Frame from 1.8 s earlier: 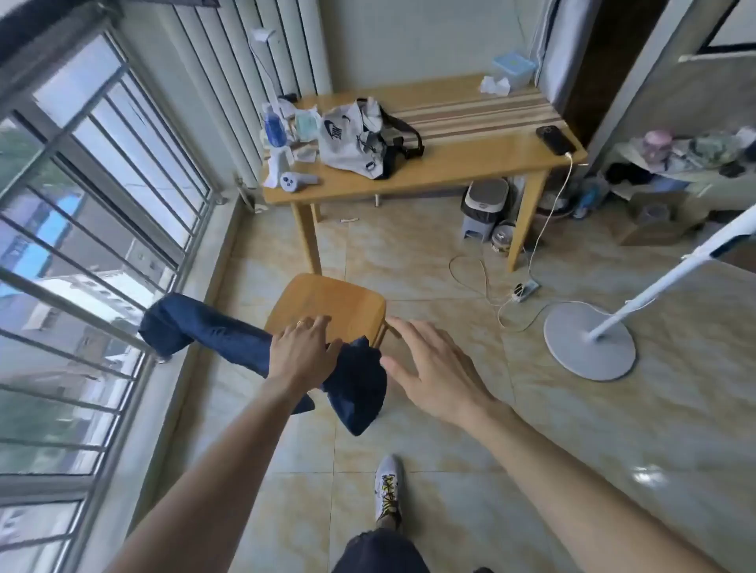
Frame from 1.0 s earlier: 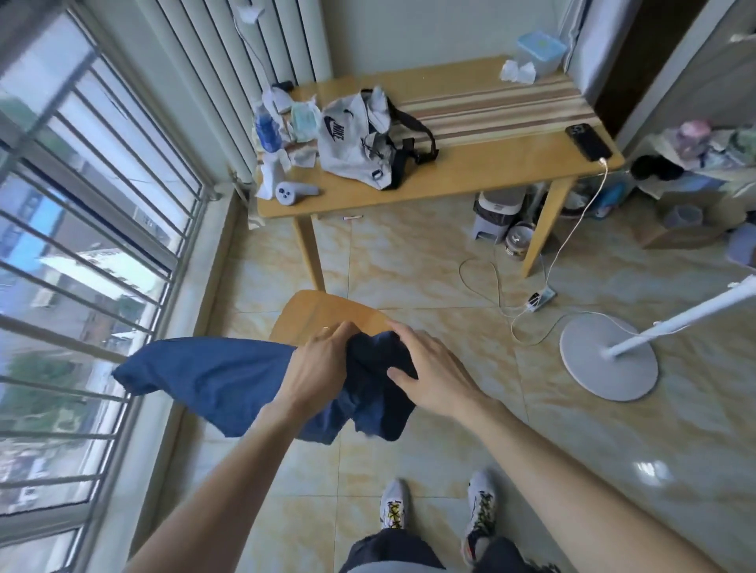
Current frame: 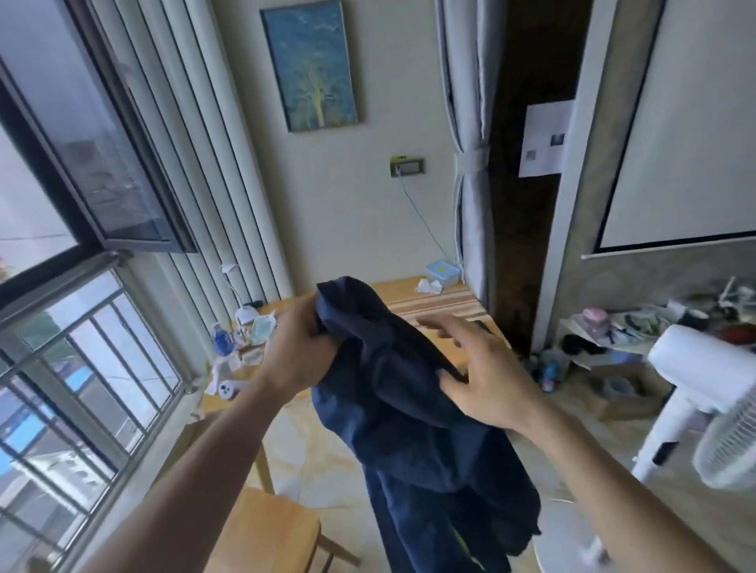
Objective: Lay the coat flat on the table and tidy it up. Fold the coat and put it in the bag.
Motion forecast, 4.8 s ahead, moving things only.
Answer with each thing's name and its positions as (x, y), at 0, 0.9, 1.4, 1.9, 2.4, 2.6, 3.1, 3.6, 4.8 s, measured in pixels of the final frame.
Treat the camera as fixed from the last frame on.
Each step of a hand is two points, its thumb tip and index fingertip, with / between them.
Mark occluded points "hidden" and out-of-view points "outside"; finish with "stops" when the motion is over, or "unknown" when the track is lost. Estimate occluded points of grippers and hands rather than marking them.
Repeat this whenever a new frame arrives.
navy hooded jacket: (425, 431) (418, 343) (327, 325) (345, 244) (369, 263) (376, 264) (373, 291) (375, 314) (381, 319)
left hand: (339, 327)/(343, 334) (254, 277)/(281, 269) (308, 283)/(309, 260) (277, 211)/(310, 236) (332, 248)/(322, 254) (328, 259)/(321, 261) (325, 273)/(324, 270) (353, 318)/(347, 320) (351, 334)/(345, 339)
right hand: (434, 369)/(416, 317) (511, 227)/(496, 211) (349, 273)/(343, 269) (363, 205)/(355, 210) (404, 238)/(399, 228) (409, 240)/(397, 228) (399, 264)/(389, 256) (400, 325)/(399, 322) (433, 357)/(431, 352)

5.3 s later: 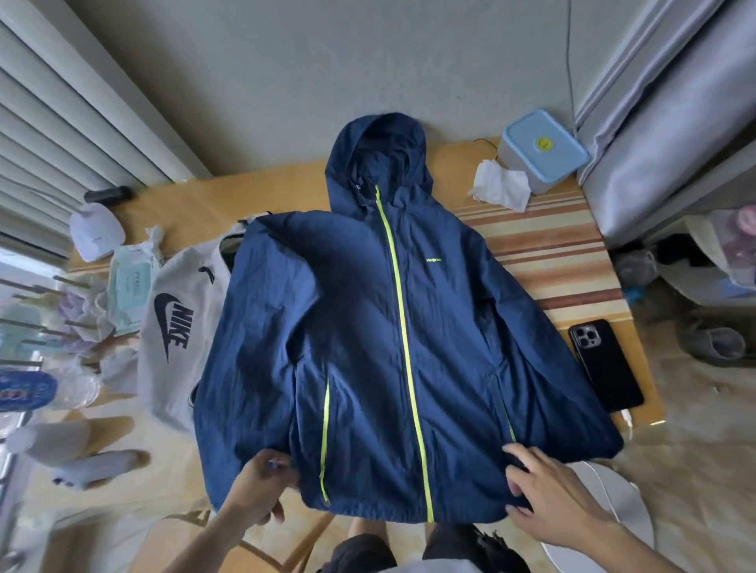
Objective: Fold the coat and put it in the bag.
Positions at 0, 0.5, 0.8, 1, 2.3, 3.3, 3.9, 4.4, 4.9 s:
navy hooded jacket: (396, 343) (393, 339) (395, 315) (397, 304) (394, 348) (394, 359) (371, 360) (356, 342) (367, 349)
left hand: (299, 473)/(289, 476) (320, 433)/(286, 460) (317, 240)/(308, 244) (340, 191)/(320, 187) (385, 326)/(378, 294) (430, 335)/(425, 309) (362, 312)/(359, 315) (368, 306)/(338, 260) (184, 300)/(224, 291)
right hand: (518, 520)/(527, 501) (488, 285)/(499, 257) (499, 230)/(503, 222) (425, 173)/(438, 172) (446, 303)/(457, 271) (572, 269)/(584, 261) (474, 305)/(481, 320) (411, 181)/(419, 179) (438, 323)/(436, 277)

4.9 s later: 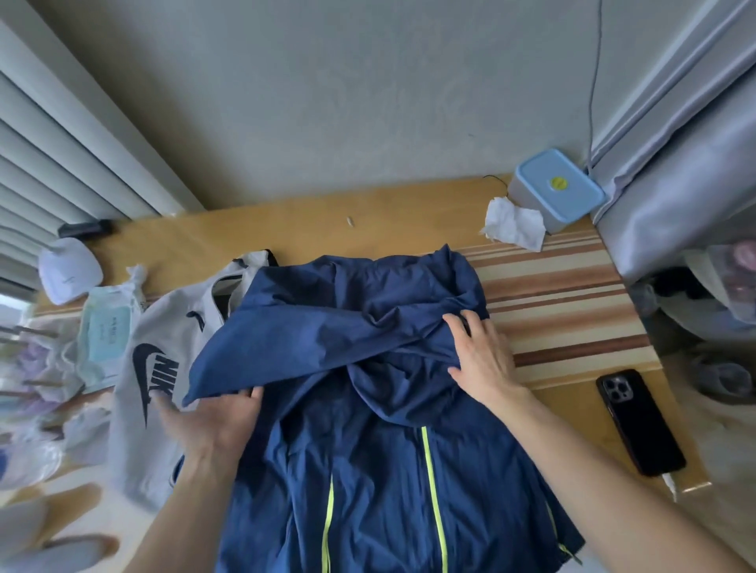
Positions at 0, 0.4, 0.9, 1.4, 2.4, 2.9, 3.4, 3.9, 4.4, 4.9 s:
navy hooded jacket: (384, 413) (408, 404) (419, 397) (429, 396) (413, 409) (424, 425) (439, 404) (449, 407) (450, 421) (444, 438)
left hand: (171, 366)/(218, 347) (263, 314)/(237, 313) (275, 282)/(279, 295) (338, 311)/(310, 277) (195, 548)/(175, 533) (207, 325)/(238, 330) (377, 372)/(389, 317) (317, 355)/(348, 311) (392, 452)/(397, 408) outside/(326, 532)
right hand: (458, 377)/(454, 325) (566, 347)/(552, 313) (581, 338)/(554, 318) (523, 342)/(527, 292) (268, 535)/(227, 458) (291, 355)/(280, 338) (537, 334)/(522, 337) (565, 324)/(609, 321) (476, 448)/(481, 403) (555, 559)/(581, 546)

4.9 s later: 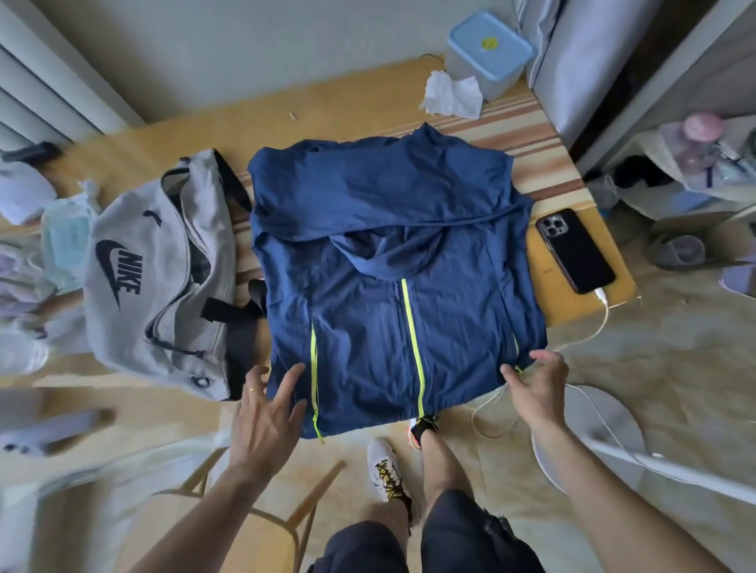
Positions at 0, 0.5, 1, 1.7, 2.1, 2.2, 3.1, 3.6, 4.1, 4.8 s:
navy hooded jacket: (396, 281) (406, 310) (397, 194) (400, 204) (396, 195) (397, 184) (460, 198) (445, 179) (414, 202) (428, 195)
left hand: (301, 400)/(296, 367) (293, 405)/(296, 392) (261, 151)/(263, 179) (302, 226)/(264, 235) (294, 192)/(283, 202) (314, 157)/(301, 170) (395, 233)/(430, 197) (396, 194)/(387, 223) (387, 182)/(353, 208) (406, 202)/(405, 181)
right hand: (504, 370)/(527, 358) (542, 358)/(548, 357) (534, 159)/(524, 163) (382, 215)/(385, 180) (370, 223)/(376, 206) (369, 210)/(376, 199) (469, 221)/(465, 199) (494, 141)/(464, 185) (433, 191)/(481, 184) (423, 191)/(433, 186)

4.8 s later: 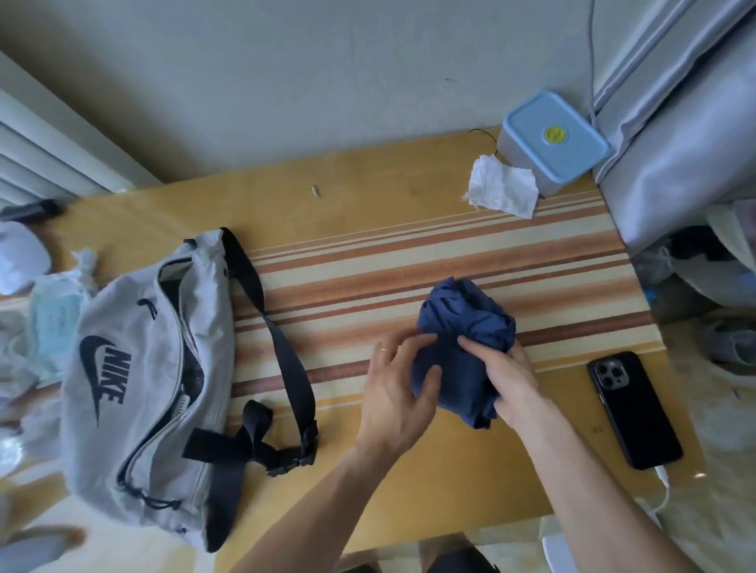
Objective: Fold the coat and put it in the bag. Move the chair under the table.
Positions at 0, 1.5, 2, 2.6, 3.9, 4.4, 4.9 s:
gray Nike waist bag: (154, 384) (156, 381) (138, 387) (129, 393) (148, 400) stops
left hand: (435, 366)/(436, 335) (48, 448)/(59, 376) (69, 451)/(78, 410) (107, 511)/(80, 511) outside unknown
right hand: (457, 338)/(470, 322) (105, 382)/(131, 347) (111, 455)/(118, 446) (71, 498)/(93, 521) outside unknown

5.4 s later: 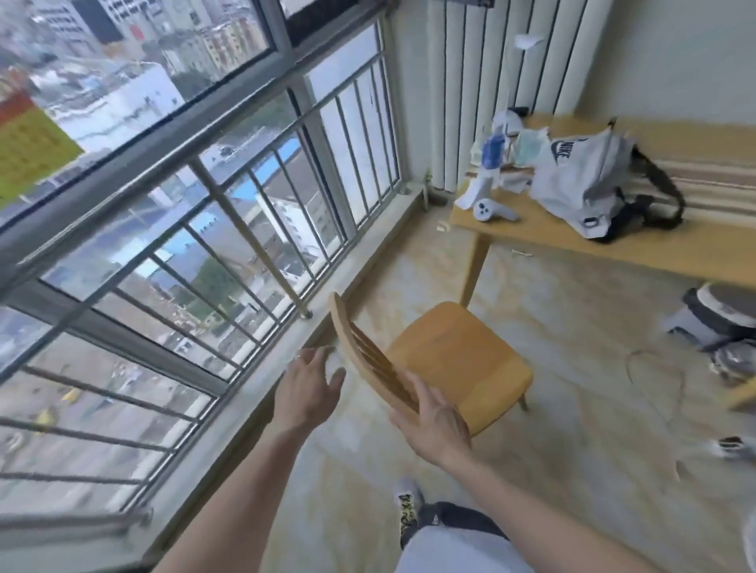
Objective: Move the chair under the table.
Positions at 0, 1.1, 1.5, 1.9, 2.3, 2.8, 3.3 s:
wooden spindle-back chair: (437, 366) (380, 336) (393, 333) (422, 308) (478, 268) (573, 225) (641, 240)
left hand: (342, 367)/(332, 346) (340, 320)/(331, 290) (341, 323)/(341, 317) (383, 280)/(381, 275) (456, 226)/(449, 224) (534, 204)/(530, 205) (581, 231)/(581, 226)
right hand: (393, 410)/(409, 372) (410, 407)/(443, 419) (415, 409)/(415, 408) (460, 356)/(466, 352) (548, 285)/(559, 296) (656, 240)/(663, 235) (716, 248)/(721, 244)

